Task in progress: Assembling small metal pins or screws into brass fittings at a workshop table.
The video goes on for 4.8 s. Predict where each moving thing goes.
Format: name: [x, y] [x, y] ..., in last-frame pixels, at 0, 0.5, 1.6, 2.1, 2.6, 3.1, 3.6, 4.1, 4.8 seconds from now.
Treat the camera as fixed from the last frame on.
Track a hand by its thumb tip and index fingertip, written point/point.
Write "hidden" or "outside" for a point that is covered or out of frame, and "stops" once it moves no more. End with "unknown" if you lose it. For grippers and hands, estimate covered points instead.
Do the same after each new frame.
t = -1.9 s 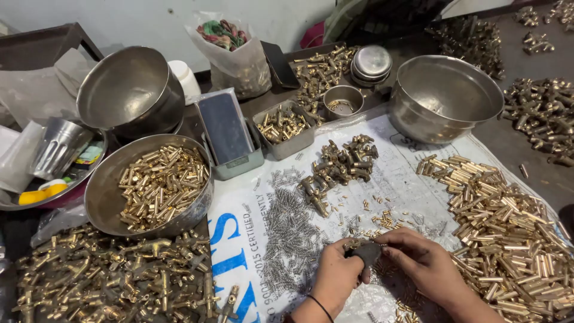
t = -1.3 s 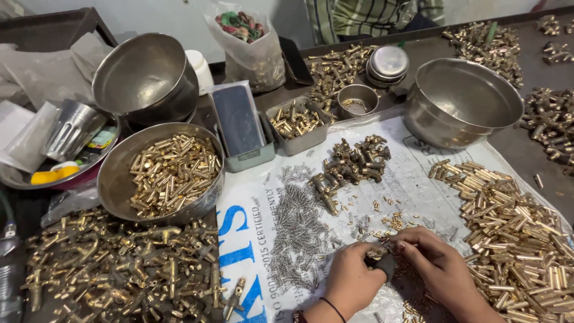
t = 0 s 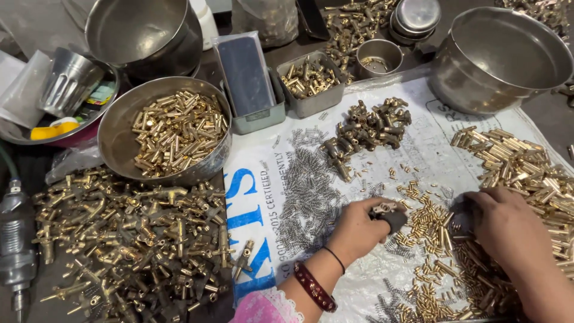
brass valve fitting: [384, 209] [389, 202] [391, 210] [394, 220] [382, 237] [379, 227] [377, 218] [377, 218] [382, 223]
small brass pin: hidden hidden [414, 202] [404, 211] hidden hidden hidden hidden hidden
left hand: [390, 224]/[400, 206] [401, 212]/[403, 199] [396, 223]/[402, 203] [396, 235]/[405, 223] [398, 216]/[399, 230] [389, 203]/[395, 223] [381, 191]/[390, 216] [370, 192]/[388, 214] [384, 197]/[398, 214]
right hand: [478, 211]/[468, 194] [485, 219]/[479, 202] [431, 205]/[424, 192] [417, 211]/[408, 201] [408, 228]/[405, 207] [410, 178]/[408, 171] [402, 180]/[401, 173] [401, 218]/[400, 209] [402, 222]/[404, 214]

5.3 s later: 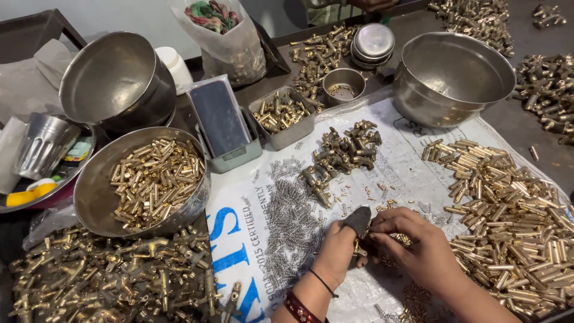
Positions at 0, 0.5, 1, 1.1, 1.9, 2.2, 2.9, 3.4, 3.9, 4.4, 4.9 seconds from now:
left hand: [360, 214]/[374, 227] [354, 215]/[371, 229] [364, 222]/[372, 237] [359, 227]/[366, 233] [356, 213]/[374, 232] [356, 221]/[366, 229] [354, 208]/[371, 238] [353, 209]/[366, 232] [364, 216]/[377, 236] [347, 216]/[359, 233] [359, 213]/[375, 240]
right hand: [380, 240]/[381, 232] [379, 237]/[377, 226] [382, 244]/[383, 234] [379, 245]/[382, 235] [375, 246]/[380, 231] [377, 244]/[378, 233] [406, 190]/[403, 181] [409, 188]/[406, 181] [399, 182]/[400, 177] [376, 238]/[376, 227] [379, 227]/[378, 224]

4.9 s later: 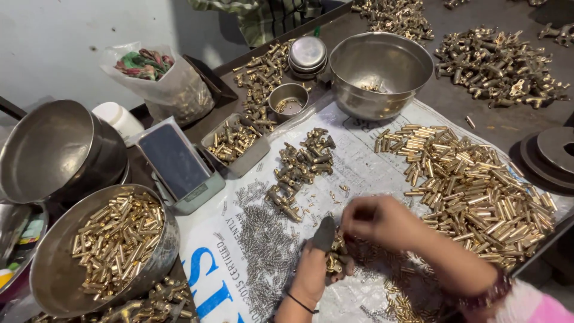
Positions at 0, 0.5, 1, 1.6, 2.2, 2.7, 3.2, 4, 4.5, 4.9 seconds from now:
brass valve fitting: [335, 253] [334, 271] hidden hidden hidden hidden hidden hidden hidden hidden
brass valve fitting: [291, 212] [304, 207] [353, 263] [345, 252] [363, 257] [349, 243] [342, 247] [352, 256] [343, 255] [338, 251]
left hand: [327, 223]/[348, 245] [343, 242]/[351, 247] [375, 277]/[380, 270] [362, 266]/[361, 255] [374, 266]/[368, 256] [361, 255]/[364, 243] [355, 255]/[357, 243] [361, 265]/[358, 250] [364, 266]/[367, 259] [330, 229]/[348, 245]
right hand: [348, 231]/[347, 229] [307, 202]/[304, 195] [307, 215]/[297, 210] [320, 216]/[315, 207] [377, 251]/[370, 245] [376, 234]/[361, 218] [385, 216]/[372, 202] [366, 247]/[355, 233] [361, 248]/[354, 225] [347, 216]/[338, 206]

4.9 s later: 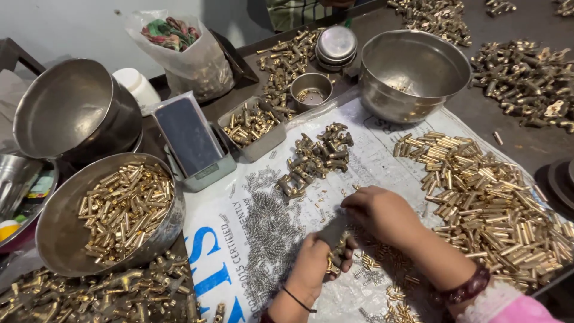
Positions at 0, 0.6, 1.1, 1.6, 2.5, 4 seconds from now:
brass valve fitting: [339, 250] [328, 243] [335, 250] [330, 245] hidden hidden
brass valve fitting: hidden hidden hidden [340, 176] [330, 232] [331, 234]
brass valve fitting: hidden hidden hidden [335, 165] [363, 187] [364, 187]
left hand: [335, 228]/[350, 246] [318, 216]/[336, 236] [330, 223]/[343, 245] [349, 247]/[356, 247] [342, 238]/[345, 213] [339, 245]/[344, 216]
right hand: [353, 216]/[345, 206] [345, 234]/[342, 222] [347, 247]/[352, 237] [342, 185]/[336, 163] [370, 214]/[366, 201] [390, 199]/[385, 194]

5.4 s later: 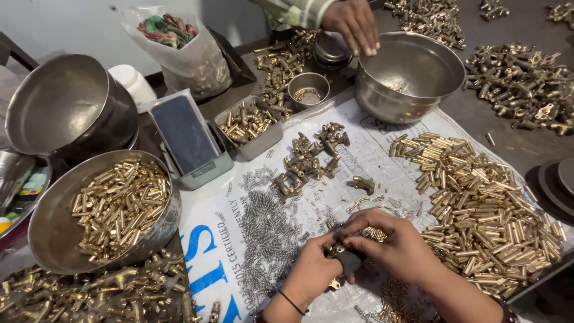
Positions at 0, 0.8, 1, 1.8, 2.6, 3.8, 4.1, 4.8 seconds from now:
brass valve fitting: [361, 184] [361, 184] [361, 184] [361, 184] [361, 184] [353, 199] [333, 264] [343, 258]
left hand: [354, 257]/[358, 247] [330, 222]/[345, 237] [331, 225]/[346, 236] [325, 222]/[341, 235] [325, 230]/[335, 234] [320, 234]/[322, 227] [348, 266]/[346, 257] [352, 272]/[357, 259]
right hand: [353, 245]/[347, 233] [350, 201]/[349, 194] [348, 205]/[347, 197] [349, 200]/[349, 192] [344, 249]/[345, 240] [362, 216]/[349, 192] [383, 199]/[377, 186] [360, 248]/[350, 237]

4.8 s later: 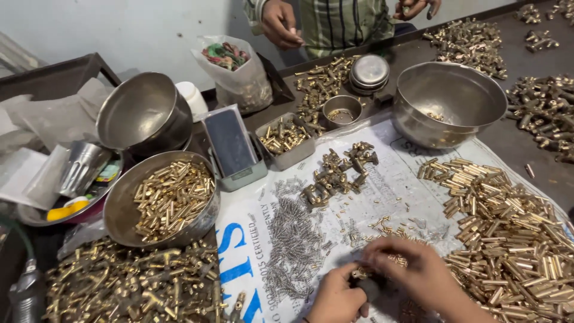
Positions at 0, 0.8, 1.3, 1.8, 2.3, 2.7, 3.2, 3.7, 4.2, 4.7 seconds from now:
brass valve fitting: [361, 273] [364, 280] [360, 278] [362, 283] [361, 284] [363, 283] [358, 296] [344, 283] [343, 290] [352, 296]
left hand: [370, 288]/[376, 276] [365, 297]/[374, 278] [366, 298]/[376, 281] [361, 303]/[372, 279] [364, 302]/[373, 291] [374, 292]/[371, 301] [366, 271]/[367, 300] [340, 248]/[354, 285] [341, 252]/[352, 276] [360, 266]/[356, 291]
right hand: [378, 262]/[369, 251] [466, 243]/[465, 229] [435, 246]/[437, 232] [383, 264]/[375, 248] [374, 280]/[371, 261] [380, 279]/[373, 258] [389, 218]/[385, 210] [376, 253]/[368, 241] [361, 283]/[360, 272] [367, 197]/[356, 175]

